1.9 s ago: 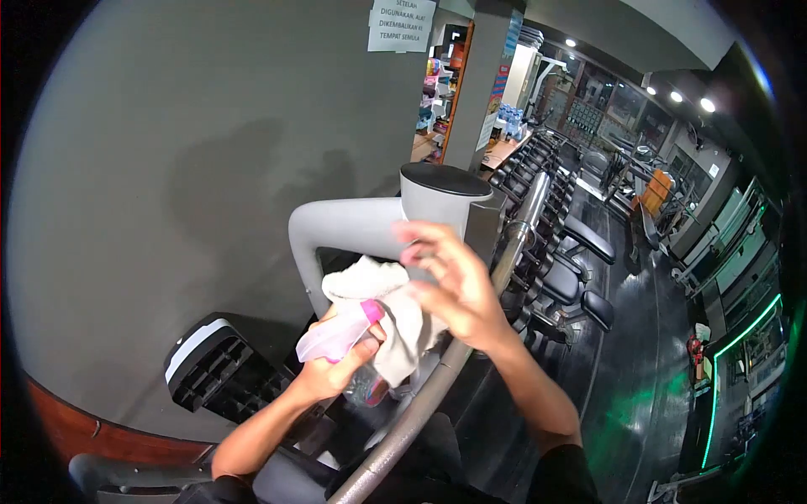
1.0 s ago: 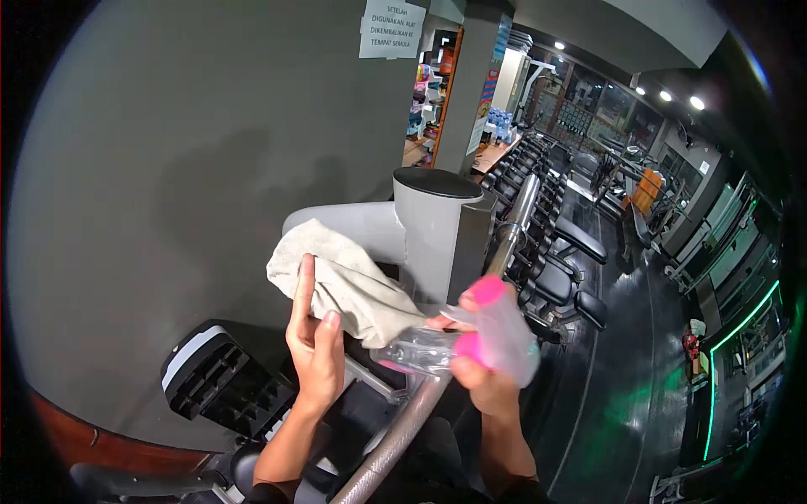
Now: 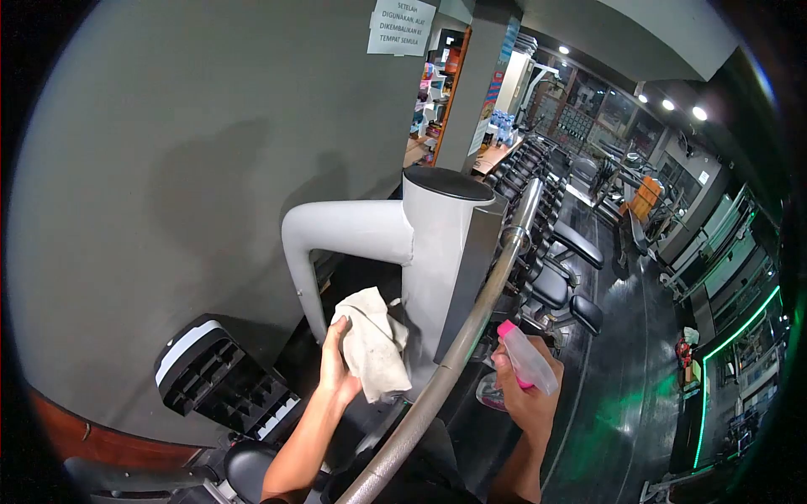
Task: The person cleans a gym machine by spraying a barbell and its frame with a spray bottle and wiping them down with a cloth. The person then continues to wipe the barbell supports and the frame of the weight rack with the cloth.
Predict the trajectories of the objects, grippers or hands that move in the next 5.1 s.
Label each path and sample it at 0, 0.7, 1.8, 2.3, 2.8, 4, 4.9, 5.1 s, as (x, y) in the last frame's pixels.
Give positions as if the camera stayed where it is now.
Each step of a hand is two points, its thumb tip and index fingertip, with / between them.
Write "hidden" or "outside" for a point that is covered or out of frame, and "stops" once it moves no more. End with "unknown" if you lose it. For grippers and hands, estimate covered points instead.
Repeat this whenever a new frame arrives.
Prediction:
clear spray bottle with pink nozzle: (517, 365) (510, 365) (528, 379) (527, 391) (511, 384) (477, 292) (432, 269) (407, 248)
white cleaning cloth: (373, 343) (355, 301) (424, 241) (439, 311) (359, 181) (347, 322) (371, 338) (373, 337)
left hand: (344, 318)/(368, 310) (341, 292)/(346, 280) (410, 254)/(404, 204) (420, 333)/(450, 309) (361, 213)/(347, 167) (333, 320)/(335, 310) (363, 335)/(363, 327) (364, 336)/(365, 328)
right hand: (498, 356)/(503, 345) (491, 354)/(500, 340) (508, 368)/(516, 359) (506, 377)/(515, 364) (497, 370)/(503, 362) (454, 284)/(463, 275) (417, 270)/(427, 262) (394, 254)/(401, 242)

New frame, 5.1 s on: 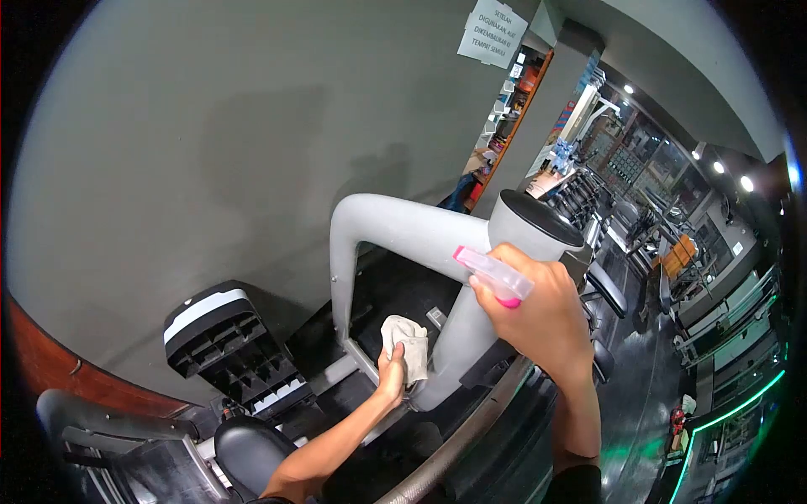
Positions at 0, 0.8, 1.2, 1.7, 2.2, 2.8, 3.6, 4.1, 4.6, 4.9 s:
clear spray bottle with pink nozzle: (497, 280) (500, 326) (503, 328) (496, 329) (494, 327) (492, 325) (497, 326) (494, 323) (497, 322) (501, 323)
white cleaning cloth: (406, 344) (402, 196) (465, 207) (410, 194) (358, 185) (455, 204) (354, 195) (335, 210) (440, 224) (464, 247)
left hand: (398, 342)/(400, 333) (414, 239)/(410, 207) (421, 230)/(459, 209) (381, 194)/(410, 194) (336, 202)/(353, 185) (433, 217)/(465, 201) (341, 206)/(357, 186) (337, 226)/(336, 210) (447, 240)/(449, 224) (448, 288)/(470, 257)
right hand: (483, 282)/(492, 271) (483, 310)/(482, 304) (477, 316)/(480, 311) (470, 325)/(476, 312) (466, 325)/(472, 313) (466, 321)/(473, 307) (472, 315)/(481, 306) (469, 315)/(477, 306) (473, 313)/(481, 304) (476, 315)/(483, 307)

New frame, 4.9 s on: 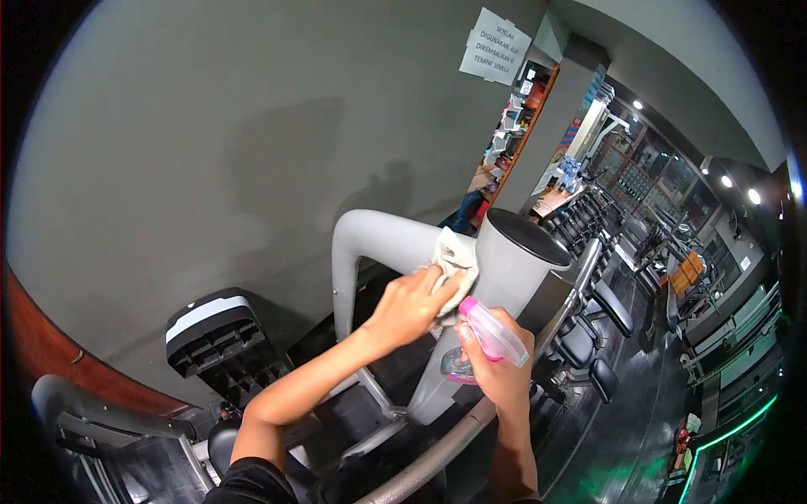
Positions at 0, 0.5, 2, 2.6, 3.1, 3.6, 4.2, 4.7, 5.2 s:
clear spray bottle with pink nozzle: (484, 340) (479, 340) (484, 349) (483, 350) (478, 350) (473, 358) (470, 356) (475, 343) (510, 369)
white cleaning cloth: (454, 265) (363, 235) (425, 300) (366, 267) (357, 269) (357, 225) (332, 218) (352, 263) (412, 174)
left hand: (437, 304)/(459, 274) (368, 243)/(371, 223) (423, 323)/(430, 318) (359, 287)/(365, 281) (349, 259)/(350, 252) (368, 249)/(372, 222) (338, 241)/(335, 217) (350, 257)/(349, 248) (423, 219)/(429, 191)
right hand: (459, 331)/(467, 324) (455, 330)/(463, 323) (463, 335)/(467, 328) (458, 339)/(463, 331) (451, 343)/(456, 332) (445, 353)/(451, 341) (448, 351)/(453, 343) (452, 331)/(458, 325) (510, 347)/(505, 340)

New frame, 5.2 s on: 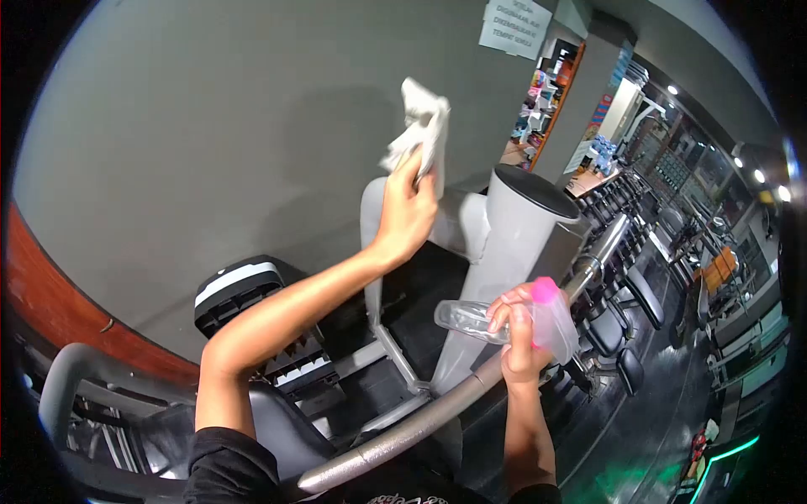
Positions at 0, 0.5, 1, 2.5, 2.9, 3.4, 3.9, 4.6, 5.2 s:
clear spray bottle with pink nozzle: (511, 323) (569, 385) (580, 392) (644, 382) (627, 393) (581, 423) (563, 422) (481, 451) (467, 475)
white cleaning cloth: (420, 132) (484, 224) (503, 111) (553, 267) (555, 317) (558, 400) (566, 394) (513, 423) (490, 448)
left hand: (431, 174)/(438, 148) (449, 274)/(489, 267) (471, 172)/(508, 133) (547, 316)/(558, 293) (543, 362)/(564, 334) (544, 419)/(550, 402) (554, 443)/(547, 406) (492, 461)/(485, 428) (480, 497)/(490, 461)
right hand: (511, 299)/(506, 292) (604, 402)/(607, 386) (622, 401)/(619, 386) (661, 375)/(663, 366) (633, 382)/(636, 372) (573, 431)/(564, 419) (552, 449)/(560, 405) (526, 437)/(525, 410) (520, 433)/(527, 414)

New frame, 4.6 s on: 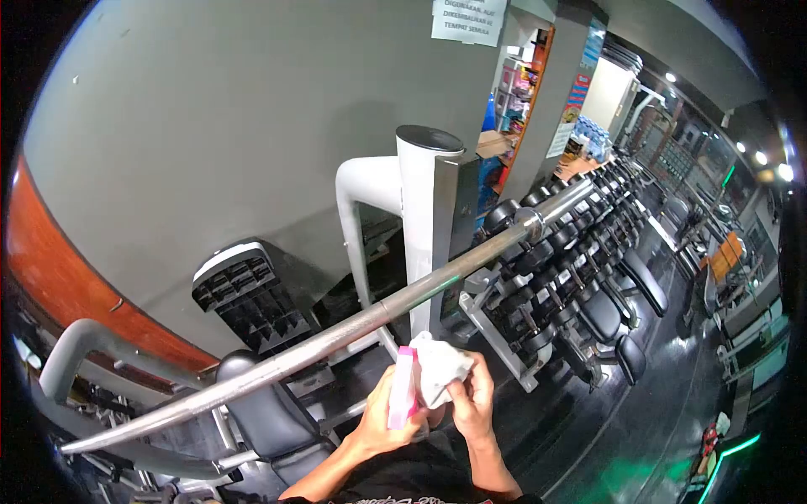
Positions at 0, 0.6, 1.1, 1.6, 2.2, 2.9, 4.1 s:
clear spray bottle with pink nozzle: (406, 393) (391, 418) (437, 401) (456, 409) (438, 393) (432, 404) (431, 419)
white cleaning cloth: (438, 365) (415, 392) (426, 364) (388, 363) (369, 355) (400, 212) (411, 272)
left hand: (419, 408)/(409, 369) (405, 447)/(417, 406) (436, 432)/(438, 376) (383, 361)/(382, 348) (355, 335)/(372, 330) (396, 234)/(397, 202) (431, 304)/(440, 290)
right hand: (447, 379)/(451, 353) (444, 377)/(449, 355) (414, 424)/(443, 386) (451, 415)/(455, 381) (421, 378)/(433, 378) (416, 393)/(429, 386) (420, 408)/(427, 403)

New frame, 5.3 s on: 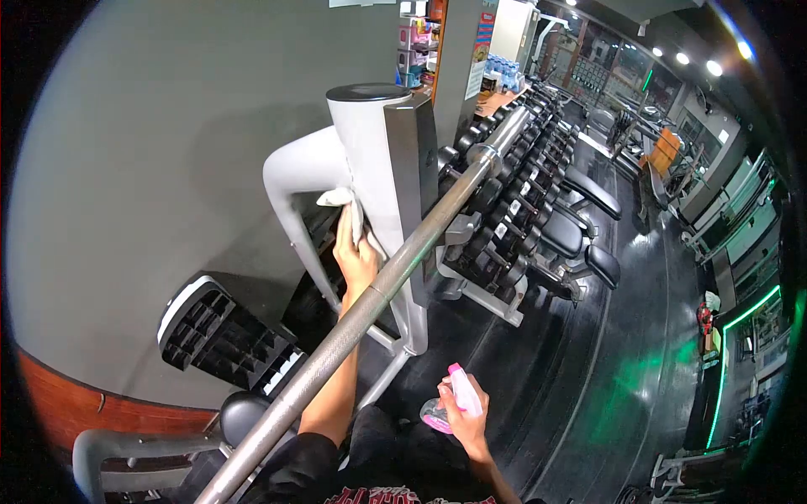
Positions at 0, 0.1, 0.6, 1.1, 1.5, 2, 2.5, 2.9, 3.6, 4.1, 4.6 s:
clear spray bottle with pink nozzle: (455, 399) (452, 398) (442, 389) (464, 382) (470, 386) (480, 397) (472, 400) (468, 404) (457, 389) (463, 391) (449, 391)
white cleaning cloth: (352, 214) (357, 235) (352, 222) (408, 319) (418, 281) (382, 285) (401, 315) (354, 278) (409, 315) (341, 209) (364, 244)
left hand: (357, 232)/(350, 204) (363, 250)/(358, 228) (351, 220)/(342, 202) (373, 298)/(366, 286) (416, 307)/(424, 284) (357, 276)/(354, 261) (403, 338)/(413, 328) (334, 271)/(333, 266) (404, 329)/(408, 315) (345, 225)/(332, 207) (363, 248)/(363, 230)
right hand: (441, 387)/(446, 381) (439, 386)/(443, 381) (429, 378)/(432, 372) (456, 368)/(458, 363) (464, 368)/(468, 364) (476, 380)/(479, 375) (466, 383)/(470, 378) (461, 388)/(465, 382) (449, 374)/(452, 367) (453, 378)/(456, 371) (437, 380)/(441, 372)

